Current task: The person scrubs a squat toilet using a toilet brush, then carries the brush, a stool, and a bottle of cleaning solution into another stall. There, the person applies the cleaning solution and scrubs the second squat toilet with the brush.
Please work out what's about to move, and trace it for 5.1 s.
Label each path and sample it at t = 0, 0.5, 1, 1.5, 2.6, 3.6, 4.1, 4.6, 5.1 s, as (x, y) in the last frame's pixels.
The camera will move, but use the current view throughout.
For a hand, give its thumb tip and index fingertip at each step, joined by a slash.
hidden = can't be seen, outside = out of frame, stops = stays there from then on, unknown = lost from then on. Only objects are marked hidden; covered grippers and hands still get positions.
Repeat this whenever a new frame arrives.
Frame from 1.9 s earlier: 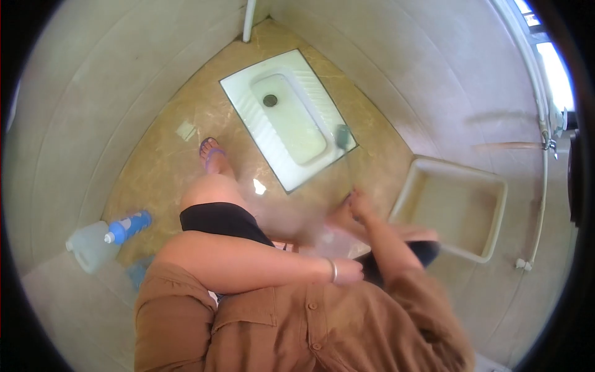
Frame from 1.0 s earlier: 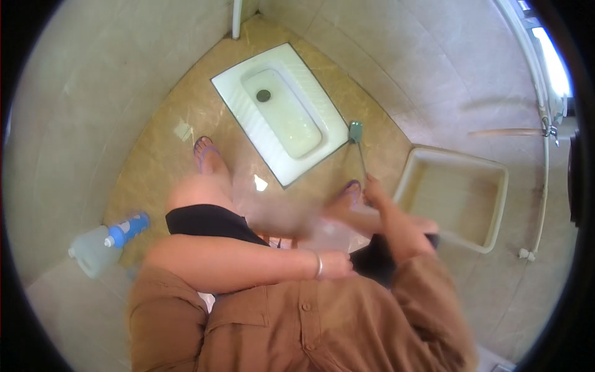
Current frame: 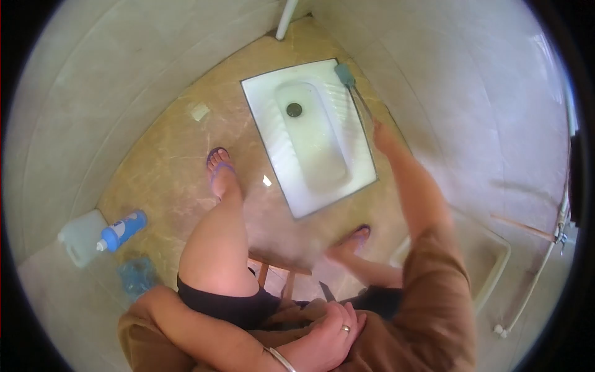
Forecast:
teal long-handled toilet brush: (361, 100) (361, 95) (345, 83) (306, 104) (336, 229) (333, 260) (320, 278) (323, 249) (305, 170)
left hand: (342, 339)/(358, 313) (340, 340)/(354, 312) (329, 328)/(342, 302) (332, 339)/(350, 312) (296, 336)/(296, 330) (301, 308)/(303, 298) (321, 296)/(315, 281) (297, 276)/(299, 274) (277, 177)/(266, 174)
right hand: (377, 127)/(374, 117) (367, 120)/(365, 110) (367, 104)/(366, 92) (330, 137)/(326, 120) (359, 272)/(358, 269) (339, 276)/(338, 269) (301, 307)/(297, 290) (317, 317)/(313, 308) (351, 315)/(343, 301)

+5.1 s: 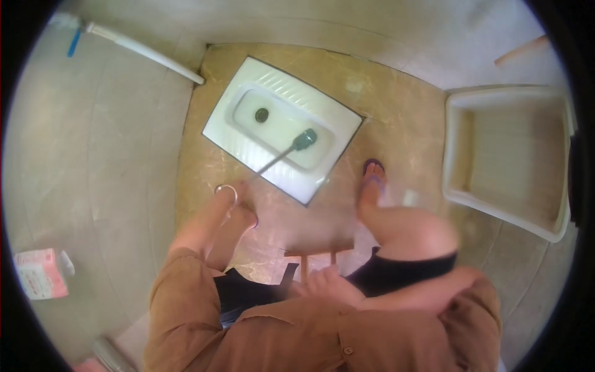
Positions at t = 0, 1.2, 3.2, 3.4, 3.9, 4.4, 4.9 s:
teal long-handled toilet brush: (271, 164) (274, 169) (268, 126) (271, 148) (236, 174) (288, 272) (309, 268)
left hand: (247, 186)/(243, 188) (251, 178)/(239, 181) (279, 156)/(278, 157) (263, 191)/(260, 191) (234, 214)/(227, 216) (312, 304)/(309, 288) unknown
right hand: (311, 295)/(298, 280) (309, 298)/(301, 284) (321, 284)/(306, 270) (318, 292)/(299, 279) (305, 274)/(303, 265) (297, 279)/(299, 284) (315, 280)/(317, 283)

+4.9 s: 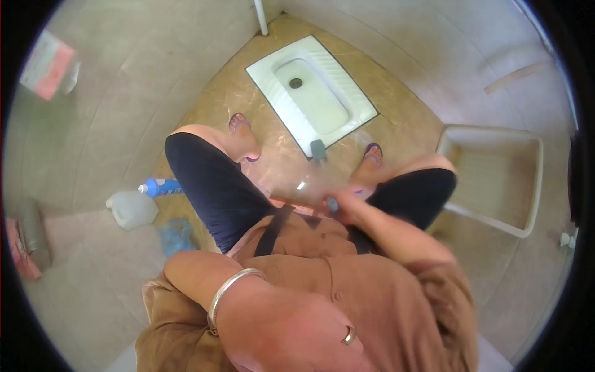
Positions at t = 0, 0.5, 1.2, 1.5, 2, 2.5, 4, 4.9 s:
teal long-handled toilet brush: (324, 174) (322, 174) (363, 130) (325, 160) (335, 165) (325, 163) (319, 123) (347, 122)
left hand: outside outside (220, 140)/(227, 122) (195, 132)/(190, 120) (191, 133)/(188, 124) (191, 133)/(188, 126) (183, 180)/(189, 179) (165, 180)/(159, 185)
right hand: (325, 189)/(325, 193) (319, 188)/(320, 192) (368, 157)/(370, 148) (359, 177)/(353, 166) (369, 172)/(361, 162) (365, 168)/(360, 153) (334, 163)/(335, 164) (328, 173)/(333, 181)

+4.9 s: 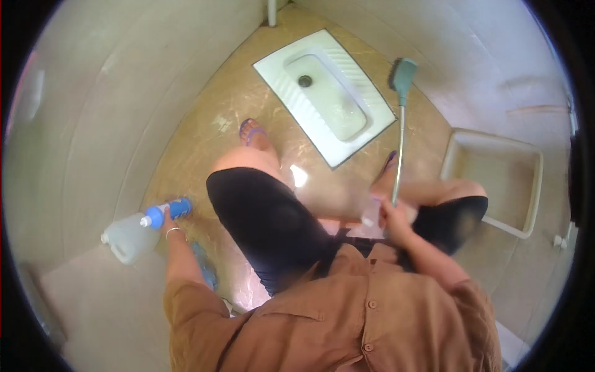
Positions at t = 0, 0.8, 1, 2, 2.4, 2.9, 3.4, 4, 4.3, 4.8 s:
teal long-handled toilet brush: (401, 144) (499, 150) (485, 170) (394, 203) (399, 241) (419, 353) outside hidden hidden hidden
blue cleaning solution bottle: (167, 213) (157, 135) (236, 70) (389, 73) (422, 117) hidden hidden hidden hidden hidden
wooden folding stool with black straps: (346, 232) (346, 232) (346, 232) (346, 232) (346, 232) (346, 232) (284, 369) outside outside outside
left hand: (169, 206)/(161, 211) (170, 140)/(138, 120) (253, 85)/(200, 49) (392, 99)/(383, 68) (418, 141)/(413, 107) unknown
right hand: (382, 200)/(385, 207) (491, 224)/(492, 221) (469, 218)/(469, 221) (392, 238)/(391, 242) (386, 279)/(383, 284) outside outside unknown

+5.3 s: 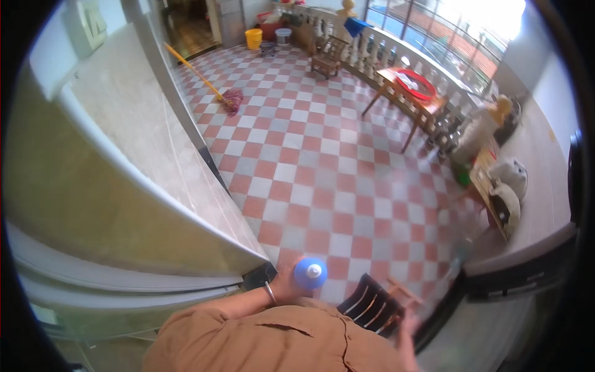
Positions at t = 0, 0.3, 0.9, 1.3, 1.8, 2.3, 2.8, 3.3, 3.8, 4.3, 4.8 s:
teal long-handled toilet brush: (442, 284) (435, 237) (384, 140) (352, 109) (319, 81) (285, 78) (271, 82) (275, 91) (276, 83) (273, 85) (260, 90)
blue cleaning solution bottle: (310, 272) (303, 221) (295, 180) (287, 166) (242, 100) (174, 43) (168, 59) (172, 51) (166, 64) (165, 61) (210, 100)
wooden folding stool with black straps: (377, 304) (387, 266) (357, 198) (350, 175) (318, 145) (291, 138) (287, 140) (287, 146) (283, 139) (287, 142) (289, 143)
left hand: (314, 291)/(310, 259) (310, 237)/(299, 207) (311, 183)/(284, 176) (303, 164)/(276, 166) (253, 99)/(229, 97) (171, 26)/(136, 7) (162, 27)/(118, 24) (167, 20)/(128, 11) (158, 40)/(114, 30) (159, 36)/(119, 21) (215, 97)/(192, 96)
right hand: (408, 308)/(408, 310) (411, 259)/(412, 261) (380, 163)/(380, 165) (358, 133)/(359, 134) (325, 98)/(323, 103) (293, 95)/(294, 97) (288, 96)/(289, 97) (292, 108)/(291, 105) (285, 101)/(287, 104) (291, 100)/(291, 101) (280, 98)/(281, 100)

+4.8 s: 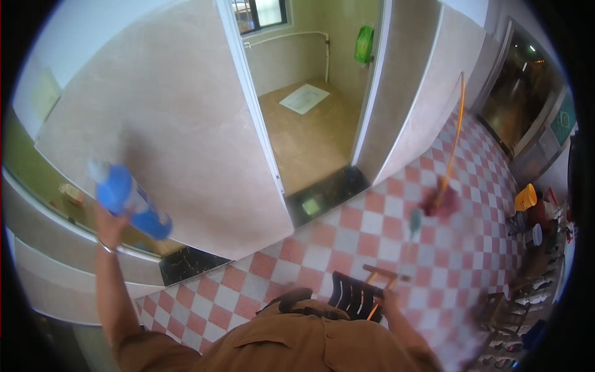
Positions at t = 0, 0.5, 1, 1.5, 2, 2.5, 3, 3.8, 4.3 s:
teal long-handled toilet brush: (403, 256) (350, 169) (315, 110) (317, 66) (325, 63) (338, 59) (341, 63) (344, 81) (338, 99)
blue cleaning solution bottle: (131, 202) (282, 211) (304, 156) (314, 110) (298, 71) (281, 53) (267, 56) (272, 49) (295, 46)
wooden folding stool with black straps: (364, 292) (350, 217) (327, 148) (319, 107) (317, 89) (326, 78) (327, 81) (327, 92) (333, 100)
left hand: (133, 207)/(116, 182) (294, 229)/(280, 198) (317, 166)/(297, 148) (328, 116)/(305, 104) (304, 74)/(295, 67) (285, 57)/(279, 49) (270, 58)/(266, 53) (275, 51)/(270, 47) (296, 47)/(294, 45)
right hand: (384, 291)/(385, 291) (361, 211)/(363, 212) (336, 138)/(337, 139) (327, 88)/(326, 92) (327, 79)/(328, 81) (336, 70)/(338, 74) (338, 74)/(340, 76) (338, 88)/(340, 89) (332, 99)/(333, 101)

